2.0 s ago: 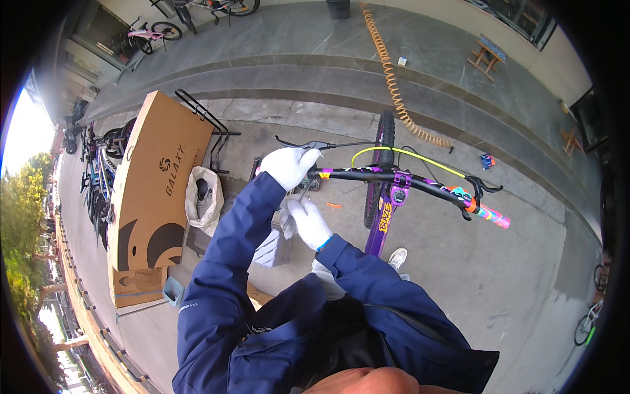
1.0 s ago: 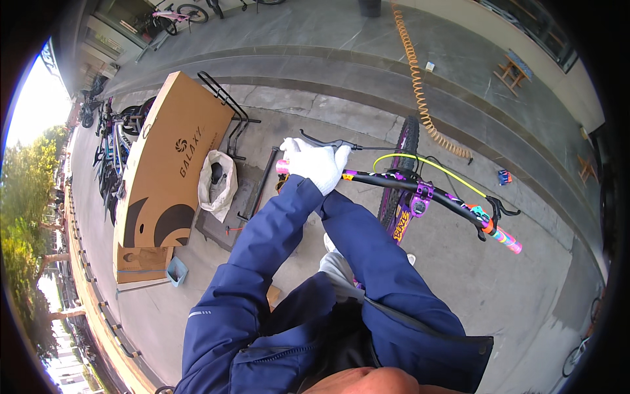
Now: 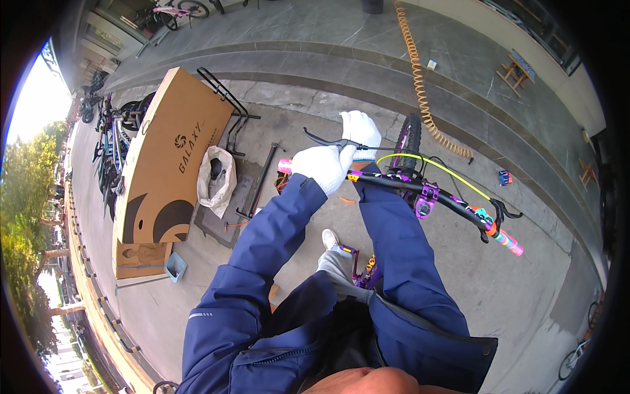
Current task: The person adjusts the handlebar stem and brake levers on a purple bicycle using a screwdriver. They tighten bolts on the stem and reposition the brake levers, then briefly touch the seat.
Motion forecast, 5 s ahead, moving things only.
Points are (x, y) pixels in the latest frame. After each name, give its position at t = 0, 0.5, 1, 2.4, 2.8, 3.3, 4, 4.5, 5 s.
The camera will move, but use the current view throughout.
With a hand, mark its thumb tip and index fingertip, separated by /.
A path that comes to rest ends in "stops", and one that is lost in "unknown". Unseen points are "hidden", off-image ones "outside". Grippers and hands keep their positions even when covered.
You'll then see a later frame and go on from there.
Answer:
metal hex key: hidden hidden hidden hidden (334, 208) (349, 190) hidden hidden hidden
left hand: (349, 152)/(338, 158) (343, 157)/(340, 153) (343, 158)/(340, 153) (344, 152)/(330, 166) (342, 153)/(329, 162) (339, 150)/(326, 159) (316, 172)/(321, 132) (318, 165)/(319, 137) (323, 163)/(322, 138)
right hand: (343, 114)/(350, 120) (354, 115)/(361, 123) (354, 116)/(361, 123) (286, 189)/(281, 199) (322, 219)/(330, 237) (342, 211)/(342, 212) (462, 240)/(477, 217) (493, 230)/(505, 205) (495, 224)/(506, 206)

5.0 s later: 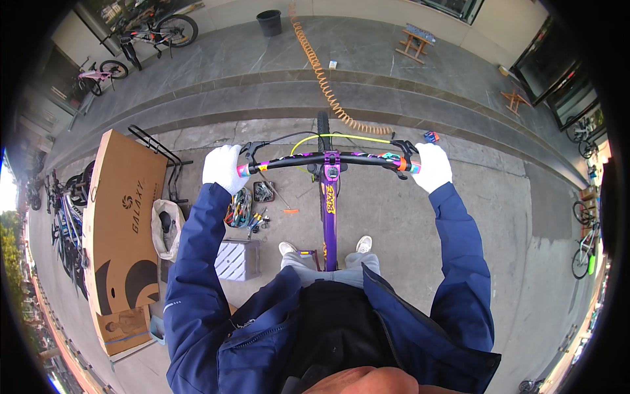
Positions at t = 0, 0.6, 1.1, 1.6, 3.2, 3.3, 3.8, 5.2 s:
purple bicycle: (330, 210) (330, 211) (330, 211) (330, 211) (320, 213) (322, 209) (316, 196) (315, 218)
metal hex key: hidden hidden hidden hidden (425, 124) (415, 126) (432, 137) hidden
left hand: (245, 171)/(238, 150) (242, 171)/(240, 142) (245, 170)/(238, 150) (243, 169)/(237, 145) (243, 172)/(239, 144) (243, 173)/(239, 147) (240, 174)/(234, 151) (220, 161)/(218, 129)
right hand: (416, 165)/(418, 146) (416, 164)/(416, 142) (417, 165)/(418, 146) (411, 172)/(412, 150) (415, 175)/(420, 139) (416, 167)/(412, 138) (424, 179)/(429, 152) (368, 304)/(370, 309)

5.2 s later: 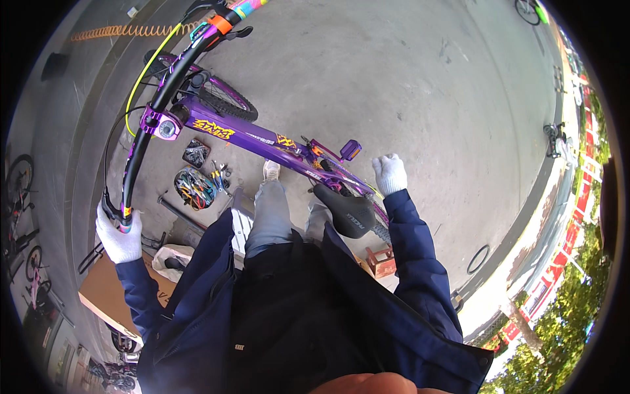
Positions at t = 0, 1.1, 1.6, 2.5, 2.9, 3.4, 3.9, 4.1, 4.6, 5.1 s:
purple bicycle: (251, 141) (262, 117) (260, 113) (263, 113) (264, 112) (262, 118) (257, 132) (262, 141) (244, 143) (244, 143)
left hand: (133, 212)/(100, 201) (328, 219)/(332, 217) (327, 166)/(332, 164) (327, 166)/(332, 167) (328, 179)/(334, 181) (325, 167)/(326, 167) (329, 172)/(329, 172) (338, 181)/(336, 180) (292, 193)/(293, 194) (293, 192)/(293, 189)
right hand: (374, 159)/(379, 160) (344, 167)/(344, 178) (350, 168)/(344, 176) (348, 172)/(350, 180) (335, 172)/(345, 172) (334, 160)/(333, 175) (328, 171)/(330, 182) (340, 173)/(349, 176) (279, 217)/(279, 220) (291, 198)/(292, 195)

